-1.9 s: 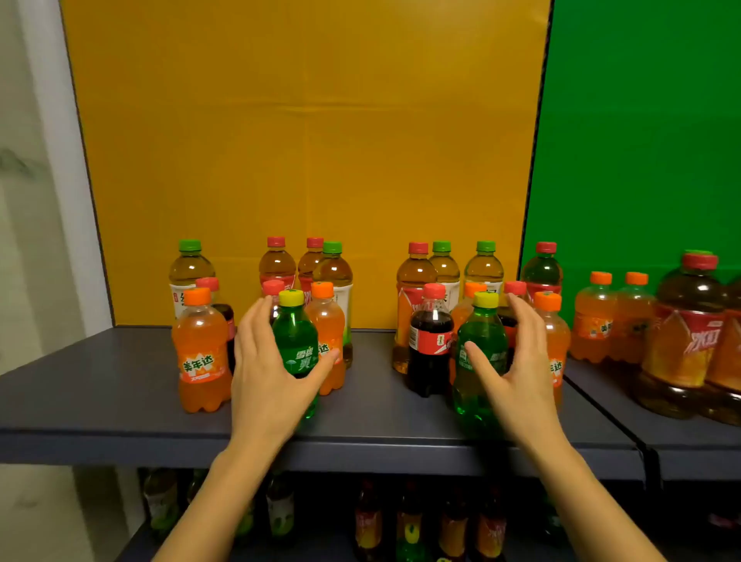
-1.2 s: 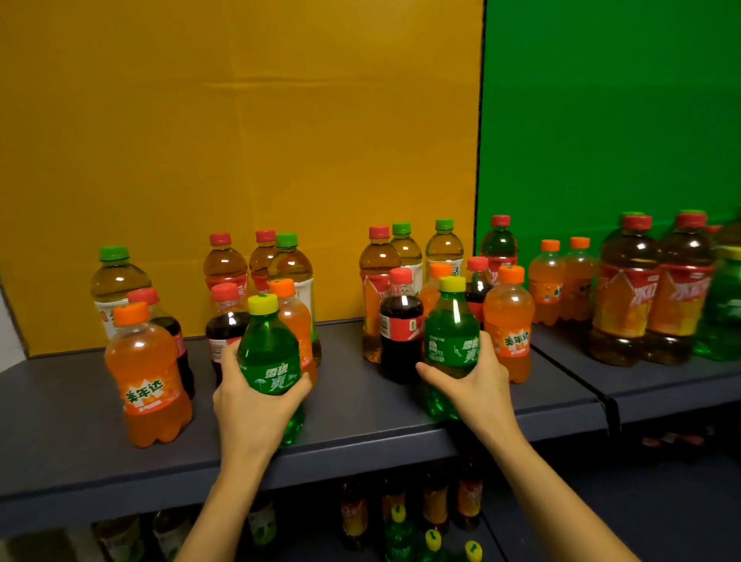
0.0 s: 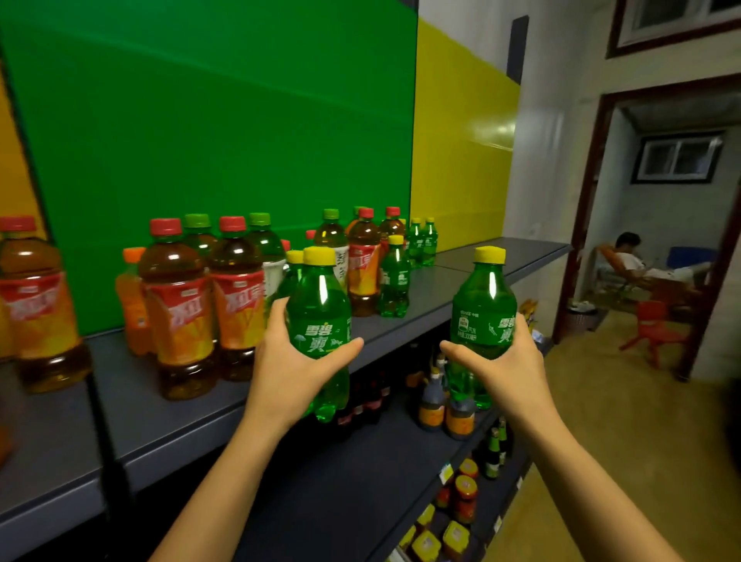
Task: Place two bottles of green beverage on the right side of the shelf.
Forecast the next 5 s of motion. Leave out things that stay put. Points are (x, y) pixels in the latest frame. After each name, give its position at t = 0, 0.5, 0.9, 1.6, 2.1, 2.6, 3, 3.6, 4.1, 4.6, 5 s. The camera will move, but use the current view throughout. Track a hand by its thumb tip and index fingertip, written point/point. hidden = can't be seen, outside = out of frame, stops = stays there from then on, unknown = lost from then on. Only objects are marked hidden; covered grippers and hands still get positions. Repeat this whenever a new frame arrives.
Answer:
small green Sprite bottle: (320, 334) (439, 282) (449, 253) (415, 247) (402, 252) stops
small green Sprite bottle: (482, 328) (514, 277) (488, 246) (431, 245) (418, 249) stops
small green Sprite bottle: (287, 299) (287, 299) (287, 299) (287, 299) (287, 299) (287, 299) (287, 299) (287, 299) (288, 315) (334, 299) (420, 239)
small green Sprite bottle: (395, 278) (395, 278) (395, 278) (395, 278) (395, 278) (395, 278) (395, 278) (395, 278) (384, 283) (396, 281) (442, 248)
left hand: (362, 345)/(325, 296) (467, 287)/(436, 259) (470, 255)/(444, 233) (429, 245)/(404, 235) (417, 260)/(388, 248) (414, 262)/(390, 250) (445, 255)/(436, 259) (347, 312)/(321, 296) (319, 326)/(277, 311) (360, 306)/(338, 287) (448, 246)/(420, 230)
right hand: (441, 343)/(475, 309) (485, 287)/(509, 266) (469, 255)/(485, 239) (427, 253)/(426, 237) (415, 260)/(415, 243) (415, 259)/(416, 243) (436, 250)/(436, 233) (401, 292)/(399, 256) (383, 304)/(389, 275) (395, 296)/(391, 271) (441, 259)/(439, 239)

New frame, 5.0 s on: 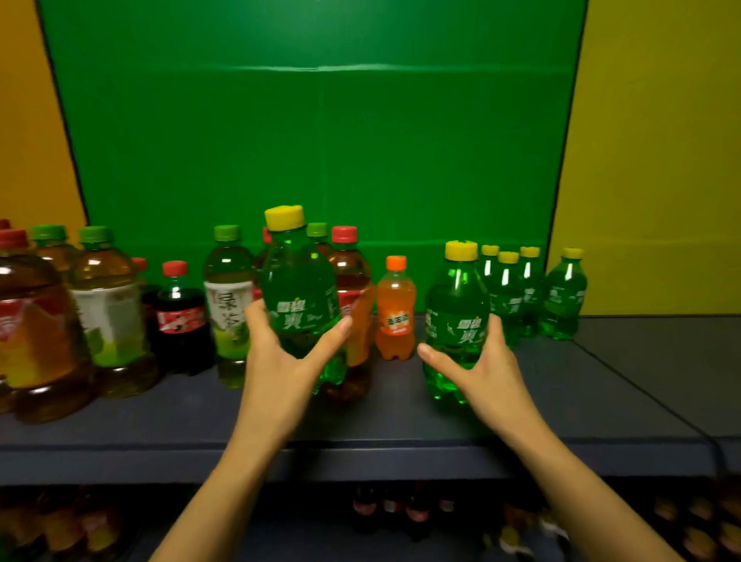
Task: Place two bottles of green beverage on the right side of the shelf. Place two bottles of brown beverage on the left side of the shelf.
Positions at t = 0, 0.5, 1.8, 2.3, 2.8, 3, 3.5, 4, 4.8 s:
small green Sprite bottle: (301, 299) (547, 283) (554, 310) (542, 305) (542, 305) (542, 305) (542, 305) (542, 305) hidden
small green Sprite bottle: (456, 322) (617, 288) (586, 309) (583, 308) (584, 306) (584, 306) (584, 306) (584, 306) hidden
red-capped iced tea bottle: (264, 301) (264, 301) (264, 301) (264, 301) (264, 301) (264, 301) (281, 310) (292, 318) (51, 362)
red-capped iced tea bottle: (348, 313) (348, 313) (348, 313) (348, 313) (348, 313) (348, 313) (344, 311) (350, 316) (213, 345)
left hand: (352, 329)/(301, 281) (588, 309)/(520, 276) (583, 299)/(545, 254) (567, 290)/(544, 248) (441, 316)/(432, 314) (314, 322)/(295, 307) (309, 340)/(259, 295) (325, 343)/(271, 310) (117, 372)/(30, 327)
right hand: (417, 348)/(458, 303) (584, 308)/(605, 276) (577, 330)/(601, 297) (578, 324)/(601, 294) (525, 318)/(528, 298) (420, 329)/(424, 304) (310, 348)/(355, 300) (318, 349)/(351, 310) (184, 378)/(213, 327)

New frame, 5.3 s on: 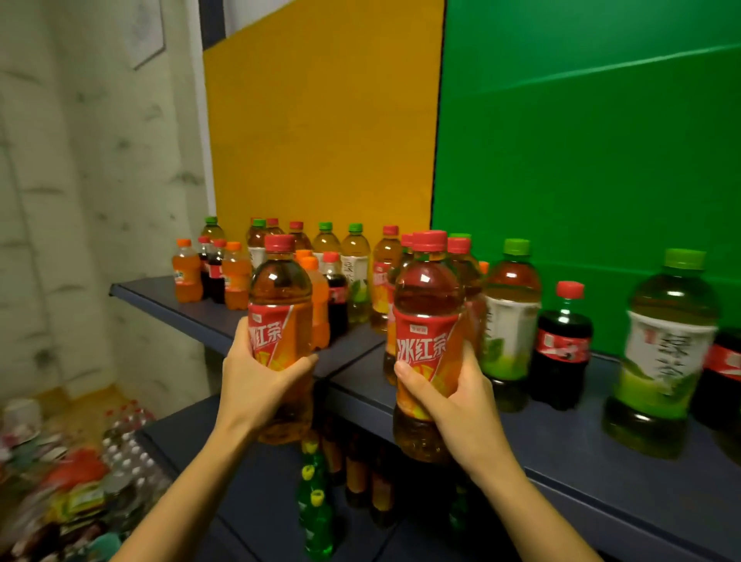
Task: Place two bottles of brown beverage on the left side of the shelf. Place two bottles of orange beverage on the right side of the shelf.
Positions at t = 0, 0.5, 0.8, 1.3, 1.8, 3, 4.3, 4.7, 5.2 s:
red-capped iced tea bottle: (280, 338) (182, 312) (180, 295) (202, 277) (208, 272) (231, 269) (231, 269) (231, 269) hidden
red-capped iced tea bottle: (427, 345) (273, 308) (257, 291) (240, 278) (246, 270) (257, 265) stops
small orange soda bottle: hidden hidden hidden (304, 289) (304, 289) (304, 289) (297, 291) (270, 291) (287, 300)
small orange soda bottle: (314, 304) (314, 304) (314, 304) (314, 304) (314, 304) (309, 303) (333, 312) (316, 310) (324, 332)
left hand: (325, 354)/(280, 313) (207, 320)/(176, 286) (202, 305)/(174, 273) (216, 284)/(199, 255) (215, 279)/(205, 258) (248, 288)/(252, 263) (312, 306)/(303, 282) (285, 301)/(291, 276) (303, 312)/(318, 285)
right hand: (399, 372)/(421, 326) (235, 317)/(271, 295) (220, 296)/(252, 279) (211, 282)/(245, 267) (224, 276)/(255, 256) (282, 306)/(320, 282) (309, 319)/(333, 307) (287, 308)/(324, 305) (292, 328)/(344, 314)

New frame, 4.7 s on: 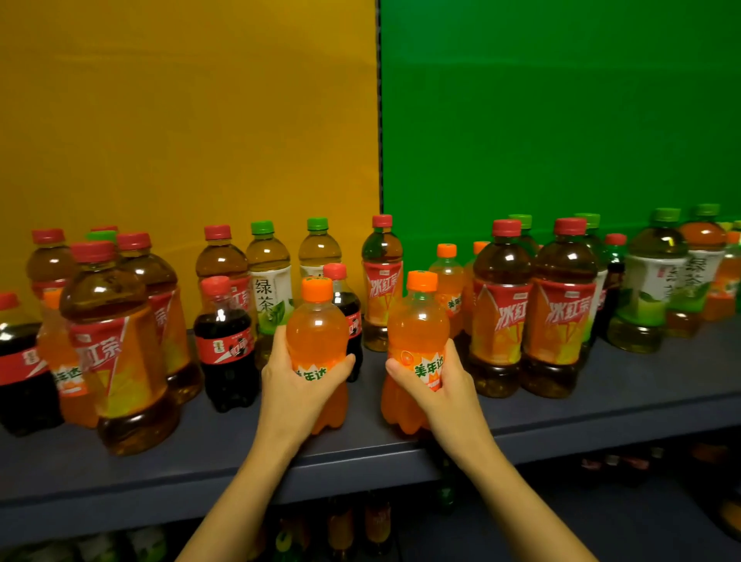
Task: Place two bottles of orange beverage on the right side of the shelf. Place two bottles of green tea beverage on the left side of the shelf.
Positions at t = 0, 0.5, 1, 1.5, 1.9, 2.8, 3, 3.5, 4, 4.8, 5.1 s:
small orange soda bottle: (317, 355) (420, 353) (590, 351) (721, 329) outside outside outside stops
small orange soda bottle: (417, 352) (556, 372) (733, 368) outside outside outside outside outside outside stops
green tea bottle with white label: hidden (650, 276) (650, 276) (650, 276) (650, 276) (650, 276) (650, 276) (650, 276) (650, 276) (637, 283) (663, 285)
green tea bottle with white label: hidden (693, 266) (693, 266) (693, 266) (693, 266) (693, 266) (693, 266) (693, 266) (693, 266) (685, 269) (678, 276)
left hand: (363, 360)/(321, 317) (467, 361)/(434, 314) (672, 362)/(597, 308) outside/(731, 297) outside outside outside outside/(739, 280) (696, 281)/(644, 258) (669, 283)/(633, 269) (689, 284)/(666, 269)
right hand: (389, 368)/(404, 341) (525, 389)/(541, 339) (683, 367)/(711, 344) outside outside outside outside outside outside (665, 290)/(696, 249) (667, 296)/(673, 266)

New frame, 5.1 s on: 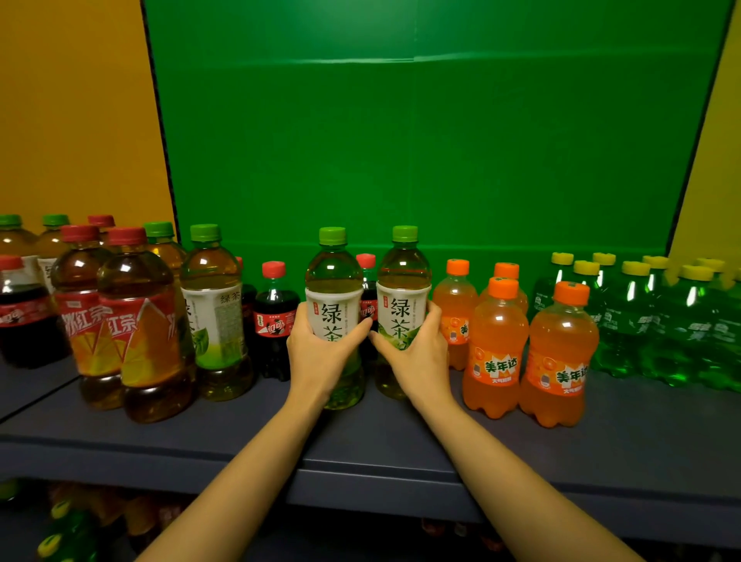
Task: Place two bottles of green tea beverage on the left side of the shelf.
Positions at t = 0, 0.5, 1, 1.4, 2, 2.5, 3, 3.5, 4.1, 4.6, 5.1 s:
green tea bottle with white label: (335, 319) (315, 336) (220, 339) (81, 332) outside outside outside outside outside outside outside
green tea bottle with white label: (403, 313) (399, 332) (367, 334) (280, 328) (151, 334) (65, 331) outside outside outside outside outside
left hand: (373, 322)/(338, 300) (356, 336)/(319, 309) (266, 336)/(234, 306) (128, 335)/(117, 297) outside outside outside outside outside outside outside
right hand: (368, 334)/(416, 300) (363, 361)/(399, 317) (317, 360)/(347, 315) (193, 350)/(246, 308) outside/(77, 311) outside outside outside outside outside outside

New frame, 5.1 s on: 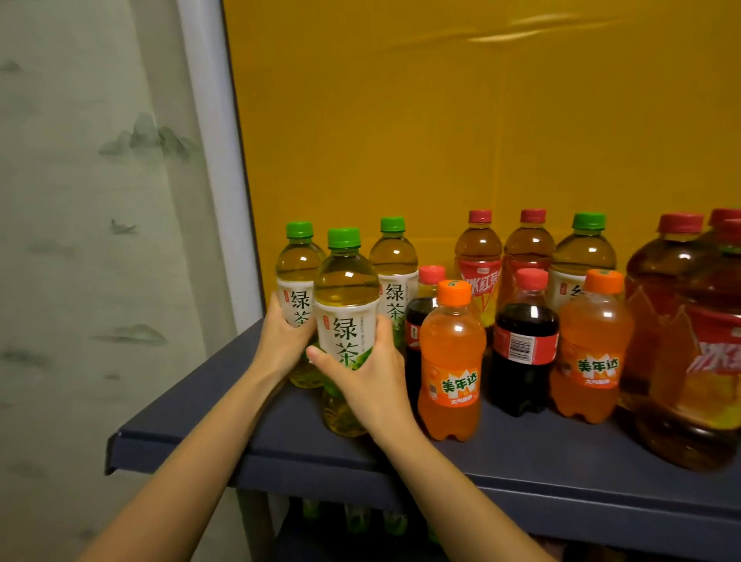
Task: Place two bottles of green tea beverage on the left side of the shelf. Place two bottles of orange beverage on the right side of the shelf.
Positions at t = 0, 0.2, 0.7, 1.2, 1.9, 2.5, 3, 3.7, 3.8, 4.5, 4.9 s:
green tea bottle with white label: (346, 331) (346, 324) (347, 311) (347, 311) (347, 311) (347, 311) hidden hidden hidden hidden hidden
small orange soda bottle: (452, 360) (452, 360) (452, 360) (450, 358) (449, 371) (727, 385) outside outside outside outside outside
small orange soda bottle: (592, 345) (592, 345) (592, 345) (592, 345) (586, 362) outside outside hidden hidden hidden outside
left hand: (329, 310)/(305, 286) (340, 304)/(315, 282) (286, 284)/(264, 268) (504, 391)/(433, 317) (496, 391)/(467, 348) outside outside outside unknown
right hand: (305, 352)/(351, 310) (306, 344)/(352, 303) (331, 394)/(380, 310) (585, 333)/(639, 280) (541, 366)/(589, 338) outside outside unknown

